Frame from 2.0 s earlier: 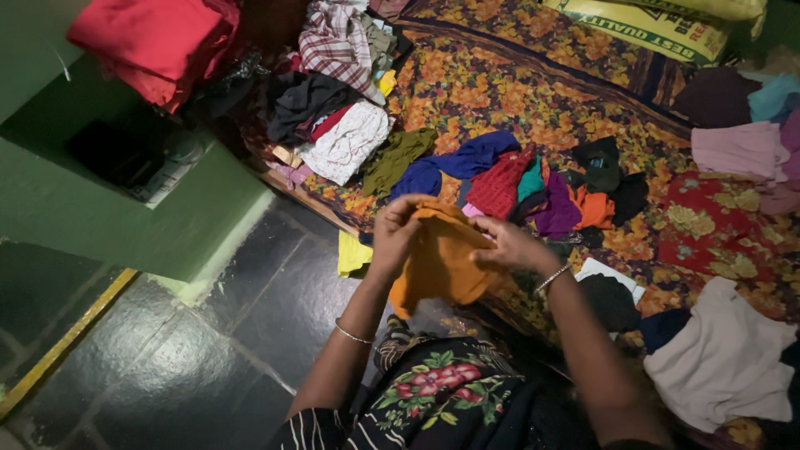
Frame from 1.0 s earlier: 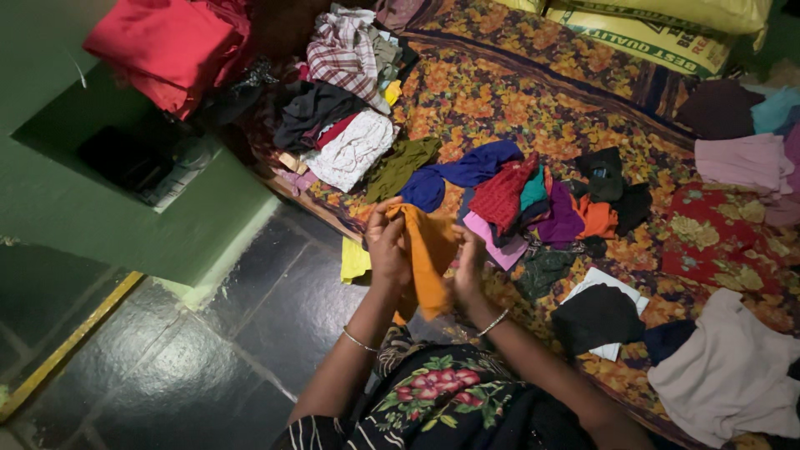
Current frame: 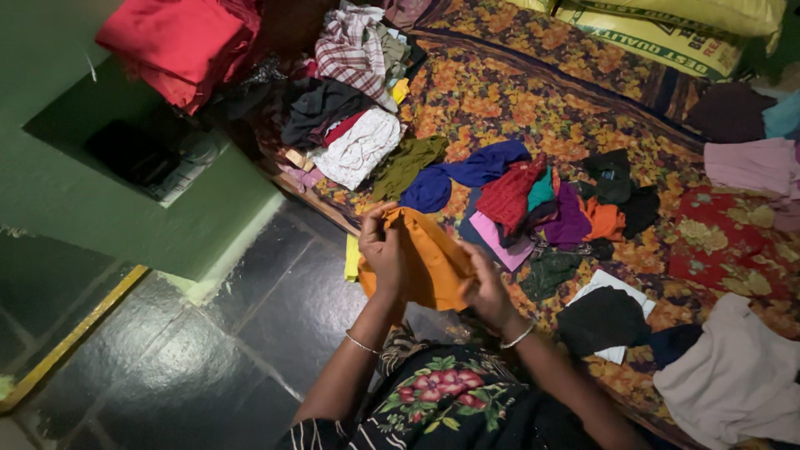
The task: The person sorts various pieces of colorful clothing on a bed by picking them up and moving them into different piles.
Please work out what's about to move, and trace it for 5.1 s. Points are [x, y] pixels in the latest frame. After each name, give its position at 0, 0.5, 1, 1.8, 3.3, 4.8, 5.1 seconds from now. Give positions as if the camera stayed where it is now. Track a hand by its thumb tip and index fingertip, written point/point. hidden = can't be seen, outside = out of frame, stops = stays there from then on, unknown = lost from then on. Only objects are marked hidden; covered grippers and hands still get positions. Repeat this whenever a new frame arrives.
mustard yellow garment: [422, 260] [455, 285] [482, 318] [459, 301] [509, 186] [568, 120] [501, 174]
bundle of red and teal clothes: [518, 198] [518, 198] [518, 198] [518, 198] [512, 221] [542, 149] [509, 206]
left hand: [395, 219]/[393, 207] [404, 285]/[406, 277] [447, 303]/[448, 305] [452, 261]/[451, 260] [479, 221]/[480, 232] [528, 170]/[517, 134] [498, 204]/[500, 187]
right hand: [458, 278]/[465, 249] [490, 262]/[489, 254] [507, 262]/[512, 249] [463, 320]/[461, 300] [510, 211]/[516, 196] [555, 161]/[567, 153] [504, 204]/[508, 182]

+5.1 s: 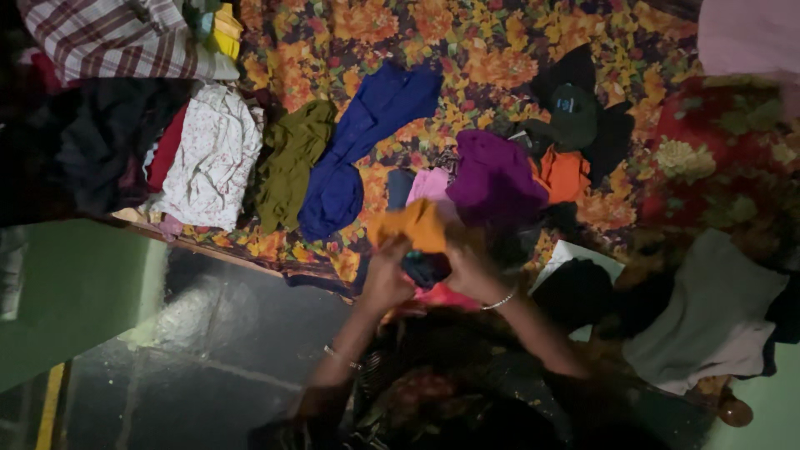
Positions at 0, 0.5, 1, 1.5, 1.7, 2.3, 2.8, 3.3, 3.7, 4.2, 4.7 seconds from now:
mustard yellow garment: [410, 228] [382, 259] [366, 251] [353, 253] [343, 250] [331, 203] [374, 139] [428, 215] stops
bundle of red and teal clothes: [431, 278] [397, 305] [387, 297] [382, 298] [374, 293] [360, 246] [395, 195] [418, 166] stops
purple garment: [494, 177] [485, 177] [456, 188] [520, 156] [514, 163] [657, 215] [463, 275] [478, 304] stops
bright orange garment: [564, 175] [564, 175] [545, 185] [562, 179] [556, 187] [631, 191] [599, 222] stops
dark green speckled garment: hidden hidden [518, 148] hidden hidden hidden [513, 245] stops
black plastic bag: [503, 260] [503, 260] [503, 260] [503, 260] [503, 260] [503, 260] [503, 260] [503, 260] [545, 193] [594, 112] [540, 69]
black and white zigzag cloth: hidden hidden hidden [472, 170] [472, 170] [585, 220] hidden hidden hidden hidden hidden
left hand: [418, 272]/[414, 247] [401, 306]/[388, 289] [388, 296]/[366, 288] [370, 293]/[355, 276] [359, 291]/[343, 282] [339, 251]/[328, 240] [384, 192]/[368, 186] [408, 262]/[427, 249] [415, 265]/[430, 243] [408, 265]/[415, 239] [396, 263]/[402, 231]
right hand: [424, 283]/[424, 235] [496, 191]/[524, 144] [458, 223]/[479, 183] [502, 194]/[529, 166] [499, 198]/[523, 179] [540, 225]/[563, 208] [483, 284]/[494, 273] [531, 241]/[545, 231] [526, 207]/[552, 192] [630, 114]/[628, 112] [524, 162]/[530, 151]

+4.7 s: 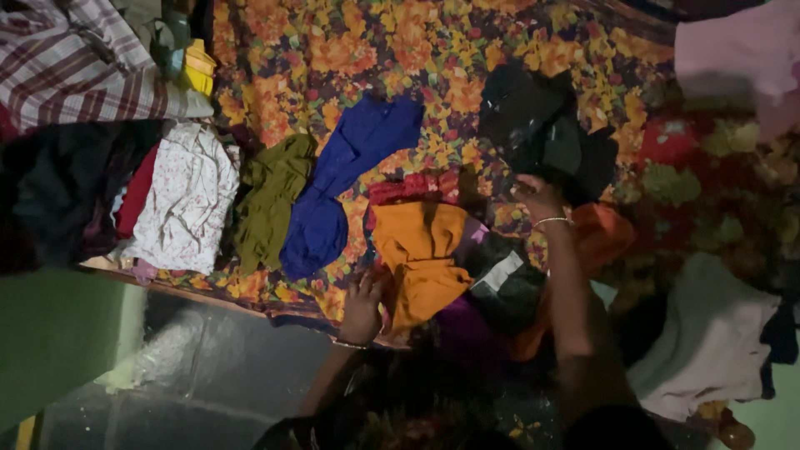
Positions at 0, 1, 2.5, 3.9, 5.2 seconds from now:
dark green speckled garment: [502, 280] [501, 282] outside outside outside
left hand: [383, 307]/[388, 274] [387, 291]/[392, 272] outside outside outside
right hand: [511, 193]/[516, 180] [511, 260]/[520, 245] outside outside outside

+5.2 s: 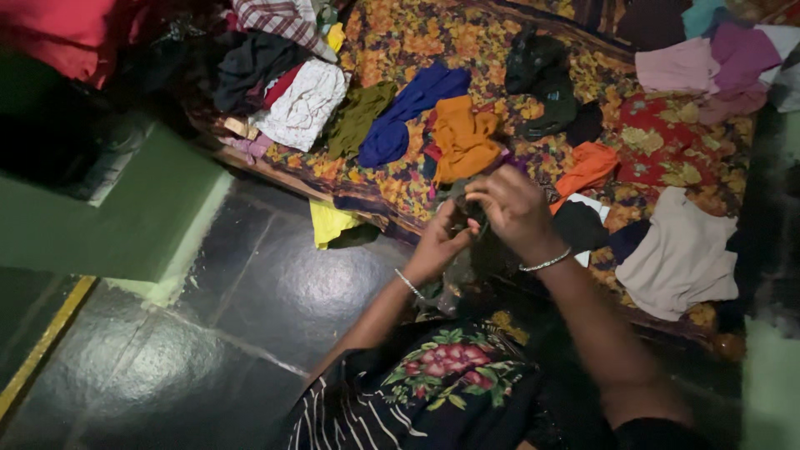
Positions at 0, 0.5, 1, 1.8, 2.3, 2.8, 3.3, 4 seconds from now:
dark green speckled garment: [469, 238] [511, 178] [589, 208] [589, 254] [577, 255] [562, 262] [557, 271] [450, 277]
left hand: [476, 233]/[474, 204] [467, 235]/[462, 233] [420, 234]/[423, 221] [370, 218]/[362, 193] [352, 217]/[344, 193] [315, 214]/[306, 197] [410, 280]/[422, 286] [428, 264]/[429, 253]
right hand: [471, 193]/[473, 185] [563, 106]/[571, 109] [767, 140]/[762, 132] [783, 242]/[779, 236] unknown

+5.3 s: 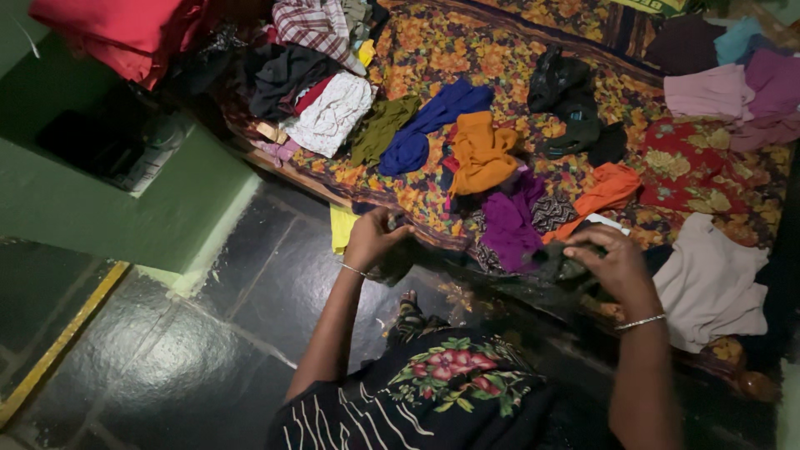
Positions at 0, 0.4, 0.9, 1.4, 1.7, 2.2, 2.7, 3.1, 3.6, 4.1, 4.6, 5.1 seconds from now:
dark green speckled garment: [494, 278] [502, 256] [453, 278] [428, 268] [460, 265] [480, 247] [465, 234] [506, 290] [467, 292] [479, 201] [485, 152] [484, 155]
left hand: [407, 230]/[390, 225] [389, 215]/[396, 197] [369, 188]/[372, 190] [399, 211]/[411, 210] [448, 232]/[446, 237] [472, 226]/[474, 198] [436, 211]/[446, 182] [475, 288]/[489, 266] [460, 264]/[466, 253] [446, 174]/[450, 166] [445, 201]/[450, 196] [441, 205]/[446, 202]
right hand: [566, 255]/[571, 245] [588, 237]/[591, 228] [547, 277]/[539, 271] [511, 275]/[498, 278] [476, 238]/[472, 230] [476, 230]/[479, 201] [520, 240]/[525, 231] [534, 255]/[533, 231] [473, 319]/[470, 285] [498, 190]/[482, 175] [495, 172]/[477, 158] [512, 231]/[532, 223]

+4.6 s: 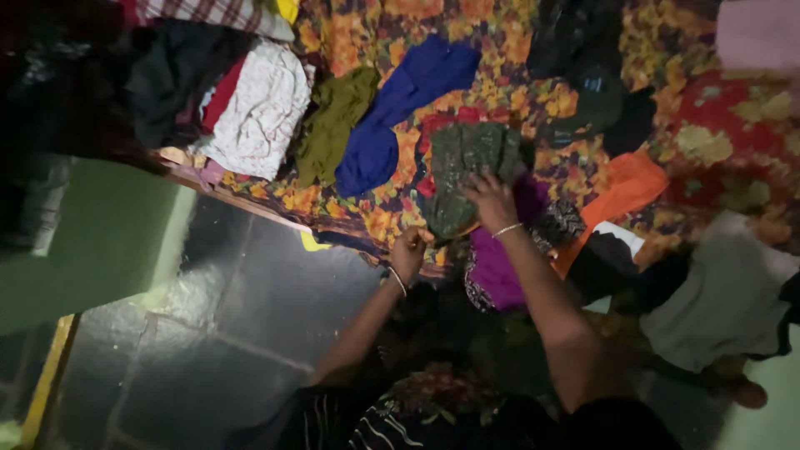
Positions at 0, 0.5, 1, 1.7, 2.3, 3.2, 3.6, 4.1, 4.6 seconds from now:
purple garment: [502, 256] [504, 251] [553, 342] outside outside outside outside outside outside
left hand: [424, 239]/[430, 236] [420, 247]/[425, 243] [530, 332]/[533, 304] [533, 427]/[539, 405] [453, 388]/[453, 386] outside outside outside outside
right hand: [485, 199]/[461, 182] [506, 256]/[530, 240] [532, 313]/[526, 303] outside/[600, 434] outside [479, 348]/[481, 340] [509, 325]/[503, 324] [465, 382]/[462, 379] [362, 421]/[349, 404]

